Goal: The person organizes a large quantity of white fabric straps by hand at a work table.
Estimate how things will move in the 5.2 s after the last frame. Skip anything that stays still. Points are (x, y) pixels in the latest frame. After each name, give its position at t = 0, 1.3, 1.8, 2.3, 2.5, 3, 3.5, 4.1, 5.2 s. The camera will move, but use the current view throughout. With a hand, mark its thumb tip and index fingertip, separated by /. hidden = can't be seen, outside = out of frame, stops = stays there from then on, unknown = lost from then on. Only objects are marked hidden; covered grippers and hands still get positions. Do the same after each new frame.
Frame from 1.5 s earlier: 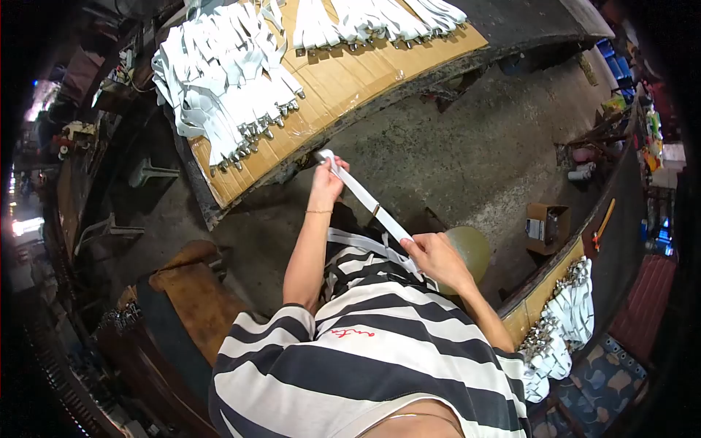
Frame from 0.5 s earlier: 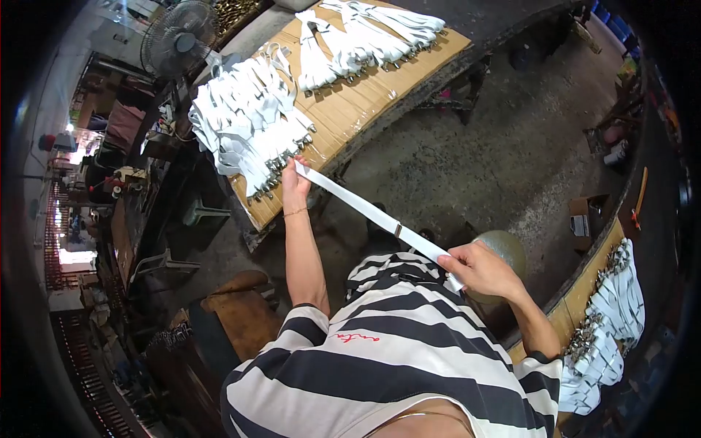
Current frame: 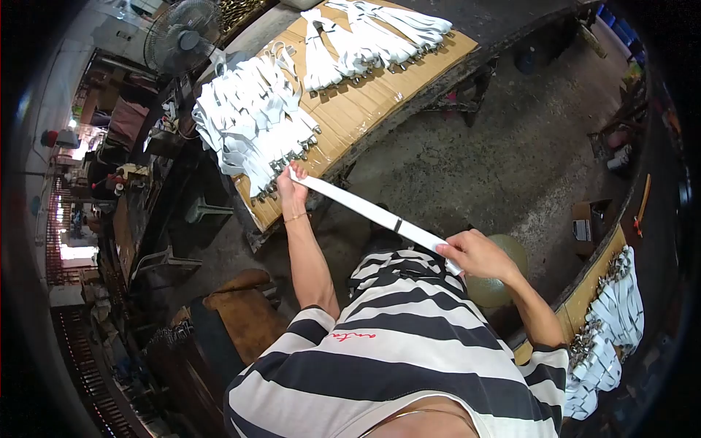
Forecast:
white suspenders with metal clips: (396, 224) (300, 301) (382, 166) (406, 198) (366, 177) (306, 310) (384, 216) (437, 237) (556, 41)
left hand: (282, 165)/(291, 161) (155, 132)/(158, 131) (252, 97)/(262, 98) (289, 125)/(295, 124) (237, 105)/(247, 108) (98, 156)/(103, 148) (144, 117)/(149, 115) (301, 196)/(311, 197) (567, 84)/(572, 83)
right hand: (439, 247)/(449, 259) (536, 385)/(558, 382) (474, 230)/(496, 240) (456, 231)/(462, 238) (451, 231)/(462, 238) (551, 396)/(572, 385) (553, 323)/(574, 321) (560, 276)/(565, 269) unknown

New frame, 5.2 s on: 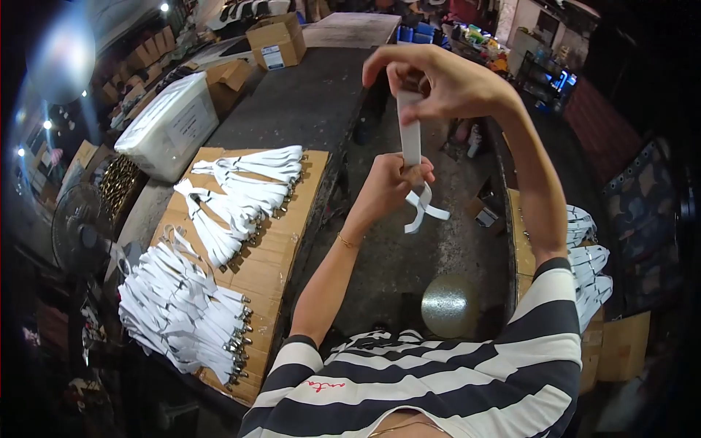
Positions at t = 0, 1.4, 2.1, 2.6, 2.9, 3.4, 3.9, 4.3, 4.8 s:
white suspenders with metal clips: (412, 151) (207, 175) (182, 160) (175, 171) (180, 185) (189, 200) (189, 206) (186, 199) (185, 198)
left hand: (426, 169)/(427, 163) (233, 224)/(232, 202) (232, 206)/(237, 197) (221, 204)/(226, 202) (217, 213)/(225, 214) stops
right hand: (413, 119)/(376, 76) (161, 106)/(159, 112) (151, 88)/(148, 94) (151, 125)/(150, 128) (162, 157)/(163, 158) (177, 179)/(179, 180) (181, 182)/(185, 178) (193, 186)/(193, 183) (220, 204)/(218, 201)

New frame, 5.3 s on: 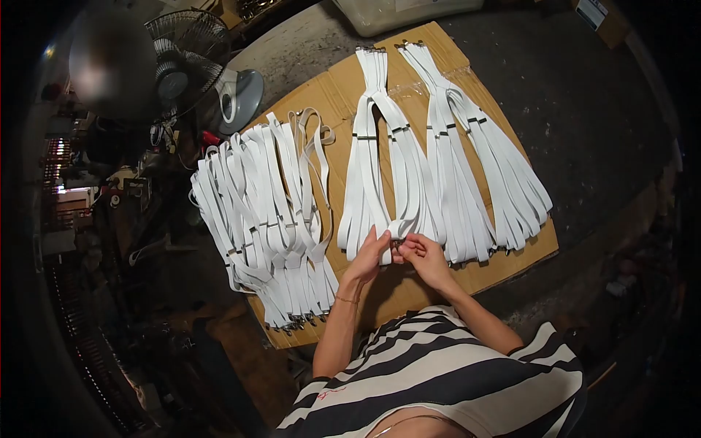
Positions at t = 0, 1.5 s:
left hand: (388, 230)/(388, 225) (362, 254)/(355, 253)
right hand: (402, 247)/(405, 236) (423, 261)/(432, 253)

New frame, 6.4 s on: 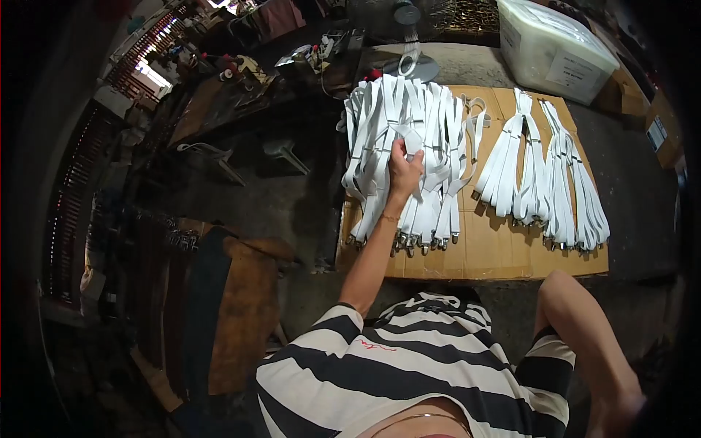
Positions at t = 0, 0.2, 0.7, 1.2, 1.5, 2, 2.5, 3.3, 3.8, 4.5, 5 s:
white suspenders with metal clips: (407, 139) (426, 156) (452, 246) (468, 254) (496, 260) (489, 321) (466, 320) (479, 330) (445, 331) (443, 393) outside
left hand: (423, 152)/(415, 145) (439, 176)/(430, 164) (465, 282)/(469, 271) (470, 275)/(478, 278) (472, 277)/(478, 274) (435, 269)/(444, 265) (335, 234)/(344, 234) (324, 216)/(340, 219) (273, 230)/(282, 228) (164, 221)/(165, 218) (114, 249)/(110, 247)

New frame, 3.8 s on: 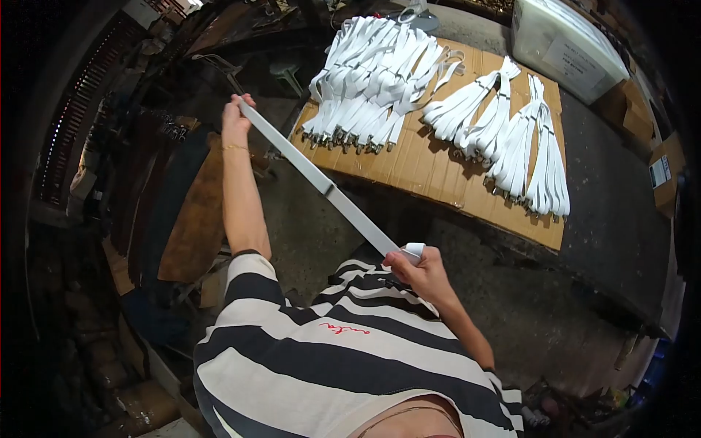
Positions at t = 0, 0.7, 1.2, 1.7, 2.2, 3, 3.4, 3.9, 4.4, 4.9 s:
white suspenders with metal clips: (331, 192) (302, 240) (233, 286) (263, 158) (287, 180) (277, 182) (282, 202) (328, 240) (338, 206) (320, 212)
left hand: (232, 95)/(239, 95) (160, 85)/(162, 83) (117, 101)/(116, 98) (190, 103)/(191, 104) (249, 133)/(251, 136) (211, 117)/(211, 117) (204, 104)/(203, 104) (276, 218)/(278, 221) (333, 209)/(344, 219) (318, 199)/(321, 198)
right hand: (391, 257)/(389, 269) (471, 380)/(475, 371) (461, 421)/(460, 404) (317, 210)/(336, 222) (296, 189)/(301, 202) (311, 230)/(329, 236) (341, 283)/(364, 291) (343, 210)/(342, 225) (332, 215)/(335, 226) (313, 210)/(322, 222)

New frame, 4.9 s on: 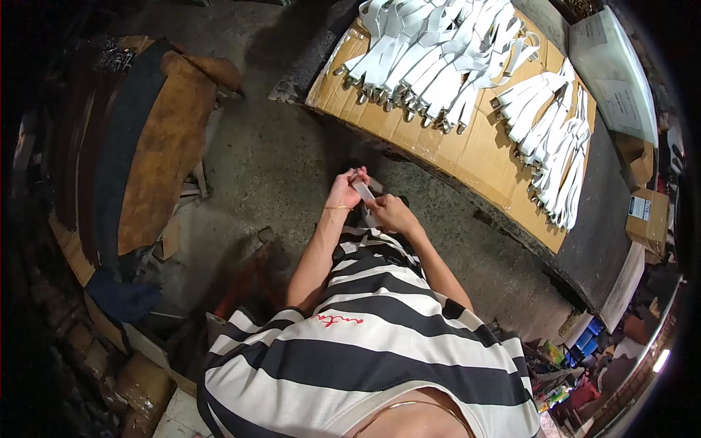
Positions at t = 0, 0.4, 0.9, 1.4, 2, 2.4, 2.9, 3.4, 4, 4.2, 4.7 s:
white suspenders with metal clips: (365, 194) (343, 178) (338, 186) (351, 180) (356, 186) (410, 252) (399, 344) (346, 414) (288, 412) (243, 418) (449, 233)
left hand: (352, 166)/(357, 167) (305, 135)/(307, 138) (248, 117)/(253, 117) (241, 85)/(246, 88) (206, 67)/(206, 68) (174, 33)/(174, 34) unknown
right hand: (369, 201)/(374, 214) (362, 203)/(373, 214) (373, 222)/(384, 231) (402, 230)/(413, 239) (450, 268)/(443, 265) (532, 369)/(534, 366) (540, 415)/(553, 410) (542, 420)/(550, 420) (541, 425)/(547, 423) (535, 429)/(541, 428) (508, 303)/(516, 308)

